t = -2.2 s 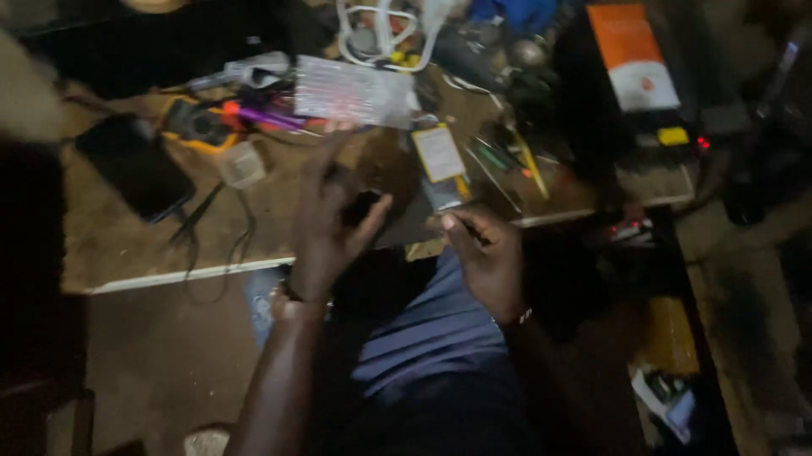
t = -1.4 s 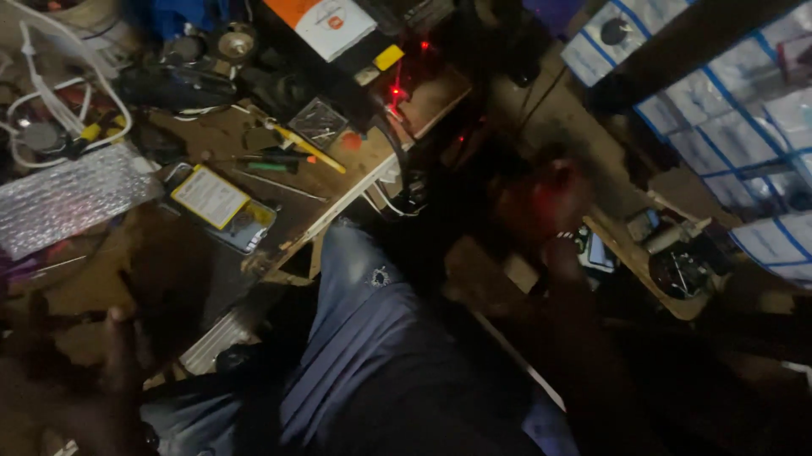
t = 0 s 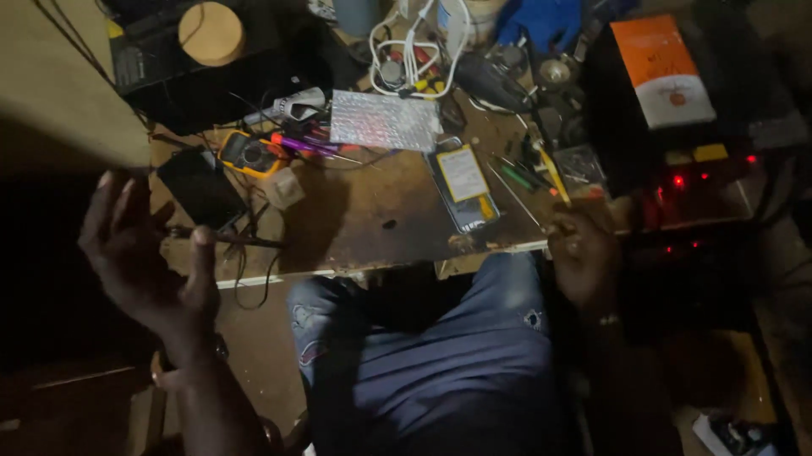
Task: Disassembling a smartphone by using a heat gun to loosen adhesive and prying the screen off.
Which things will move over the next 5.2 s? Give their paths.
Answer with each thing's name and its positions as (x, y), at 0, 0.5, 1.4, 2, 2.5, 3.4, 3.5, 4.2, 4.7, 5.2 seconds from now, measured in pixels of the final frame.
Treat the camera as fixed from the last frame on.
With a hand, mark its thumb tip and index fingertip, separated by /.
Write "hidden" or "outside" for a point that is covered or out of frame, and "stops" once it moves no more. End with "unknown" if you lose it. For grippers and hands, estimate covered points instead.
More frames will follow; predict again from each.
black smartphone with loose screen: (222, 237) (260, 223) (350, 208) (345, 209) (356, 211) (346, 214) (346, 214) (341, 212) (344, 210) (348, 208)
thin metal pry tool: hidden hidden (381, 194) (373, 194) (371, 197) (368, 204) (367, 204) (388, 208) stops
left hand: (197, 226)/(113, 196) (286, 223)/(265, 218) (369, 199)/(348, 192) (371, 202)/(352, 187) (382, 207)/(362, 197) (378, 214)/(346, 194) (377, 213)/(347, 193) (371, 207)/(341, 194) (374, 206)/(346, 192) (377, 205)/(348, 187)
right hand: (560, 228)/(553, 216) (522, 169)/(521, 175) (399, 202)/(382, 186) (398, 203)/(375, 188) (400, 226)/(385, 204) (373, 196)/(380, 199) (371, 196)/(377, 201) (387, 217)/(395, 206) (380, 211)/(385, 206) (388, 211)/(394, 206)

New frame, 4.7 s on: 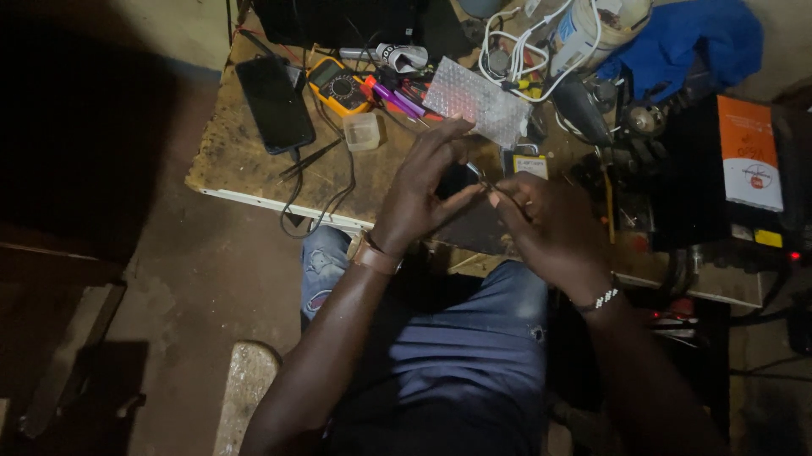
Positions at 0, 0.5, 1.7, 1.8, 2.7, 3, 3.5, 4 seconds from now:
left hand: (488, 186)/(469, 162) (492, 186)/(472, 159) (497, 186)/(479, 164) (497, 186)/(478, 165) (498, 190)/(481, 165) (498, 191)/(483, 160) (498, 190)/(477, 167) (501, 196)/(480, 172)
right hand: (497, 193)/(494, 190) (497, 195)/(498, 193) (510, 188)/(510, 191) (509, 190)/(510, 192) (511, 194)/(503, 196) (509, 193)/(505, 197) (513, 192)/(511, 196) (516, 186)/(512, 184)

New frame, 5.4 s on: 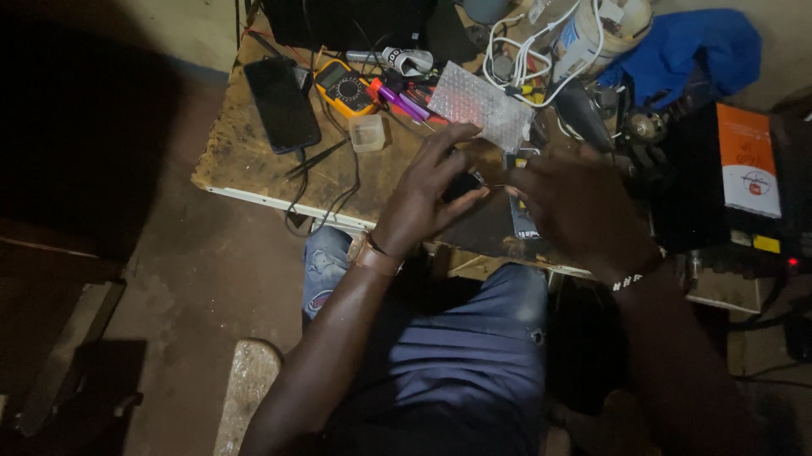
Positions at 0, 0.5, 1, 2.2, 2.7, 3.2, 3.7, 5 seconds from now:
black smartphone with loose screen: (462, 185) (461, 185) (459, 185) (455, 175) (452, 185) (449, 182) stops
thin metal pry tool: (499, 186) (497, 185) hidden (495, 184) (491, 194) (487, 192) (482, 195) (481, 198)
left hand: (492, 190)/(479, 168) (492, 190)/(477, 170) (489, 191)/(473, 170) (490, 194)/(448, 137) (487, 201)/(450, 161) (485, 202)/(443, 158) (483, 204)/(440, 155) (476, 196)/(441, 153)
right hand: (519, 196)/(508, 187) (511, 194)/(505, 187) (508, 190)/(496, 188) (504, 183)/(505, 197) (503, 188)/(497, 199) (496, 183)/(497, 203) (492, 185)/(488, 206) (493, 203)/(484, 201)

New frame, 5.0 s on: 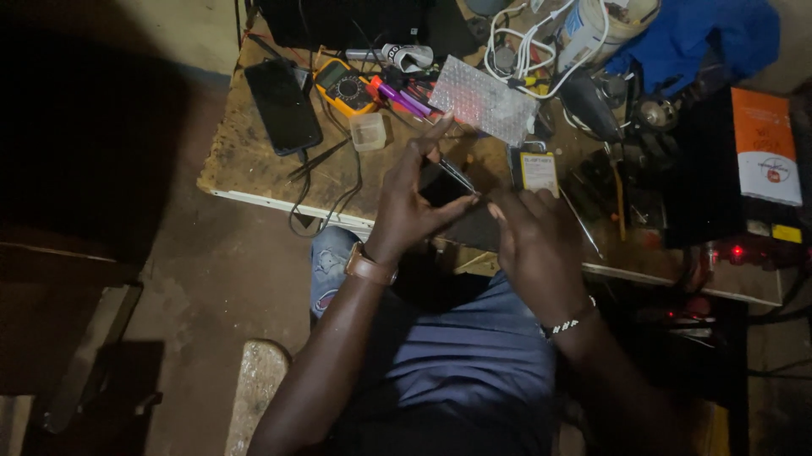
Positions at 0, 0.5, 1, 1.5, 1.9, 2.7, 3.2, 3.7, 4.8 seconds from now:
thin metal pry tool: (485, 198) (481, 194) (479, 197) (491, 207) (465, 149) (563, 132) (532, 157) (492, 190) (473, 194)
left hand: (480, 195)/(442, 153) (478, 191)/(438, 150) (474, 188)/(440, 144) (480, 184)/(447, 119) (471, 193)/(447, 117) (480, 195)/(441, 159) (477, 185)/(439, 155) (486, 183)/(448, 143) (480, 183)/(436, 148)
right hand: (497, 203)/(487, 201) (491, 198)/(473, 197) (487, 198)/(470, 197) (483, 207)/(486, 194) (458, 164)/(467, 148) (558, 150)/(559, 157) (547, 169)/(560, 175) (495, 195)/(488, 185) (476, 205)/(465, 190)

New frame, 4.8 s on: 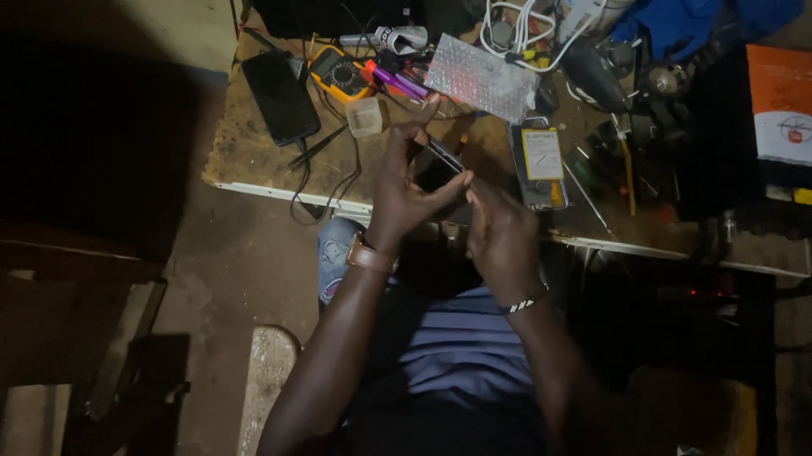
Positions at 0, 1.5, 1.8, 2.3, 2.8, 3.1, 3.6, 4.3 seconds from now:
black smartphone with loose screen: (439, 161) (417, 161) (405, 155) (374, 166) (357, 169) (359, 171) stops
thin metal pry tool: (469, 184) (451, 181) (435, 178) (411, 174) (405, 168) (410, 169) (415, 170) (416, 170)
left hand: (473, 172)/(425, 139) (437, 170)/(398, 127) (430, 167)/(384, 129) (383, 167)/(339, 140) (358, 166)/(326, 154) (367, 168)/(330, 154) stops
right hand: (473, 195)/(461, 180) (459, 188)/(445, 177) (447, 196)/(438, 187) (423, 184)/(412, 184) (402, 186)/(394, 175) (407, 187)/(400, 176) (405, 191)/(401, 186) (407, 186)/(405, 206)

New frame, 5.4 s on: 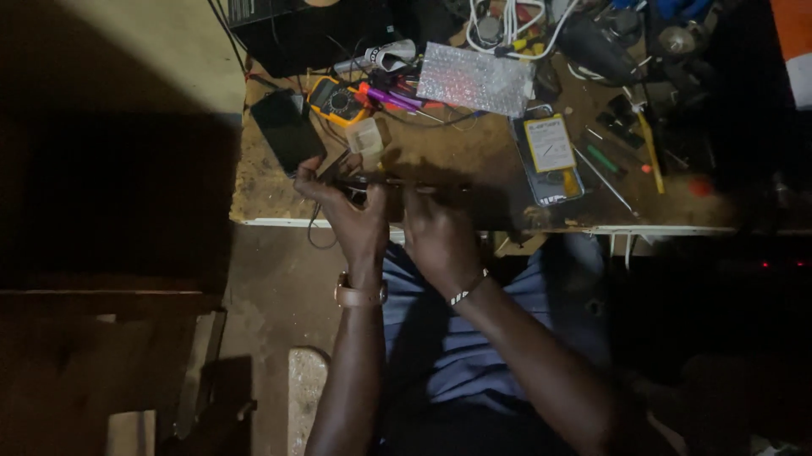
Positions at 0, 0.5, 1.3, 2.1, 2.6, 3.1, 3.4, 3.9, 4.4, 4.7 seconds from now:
black smartphone with loose screen: (357, 186) (364, 184) (363, 179) (361, 183) (362, 183) (361, 184) (368, 180) (373, 172) stops
left hand: (367, 183)/(311, 154) (375, 182)/(321, 143) (385, 179)/(320, 143) (375, 177)/(322, 147) (373, 181)/(317, 150) (376, 177)/(319, 147) (399, 168)/(315, 146) (404, 173)/(324, 132) stops
right hand: (413, 206)/(406, 185) (405, 198)/(400, 205) (404, 188)/(399, 191) (407, 195)/(398, 199) (414, 204)/(413, 208) (411, 189)/(409, 188) (413, 191)/(407, 188) (424, 188)/(414, 188) stops

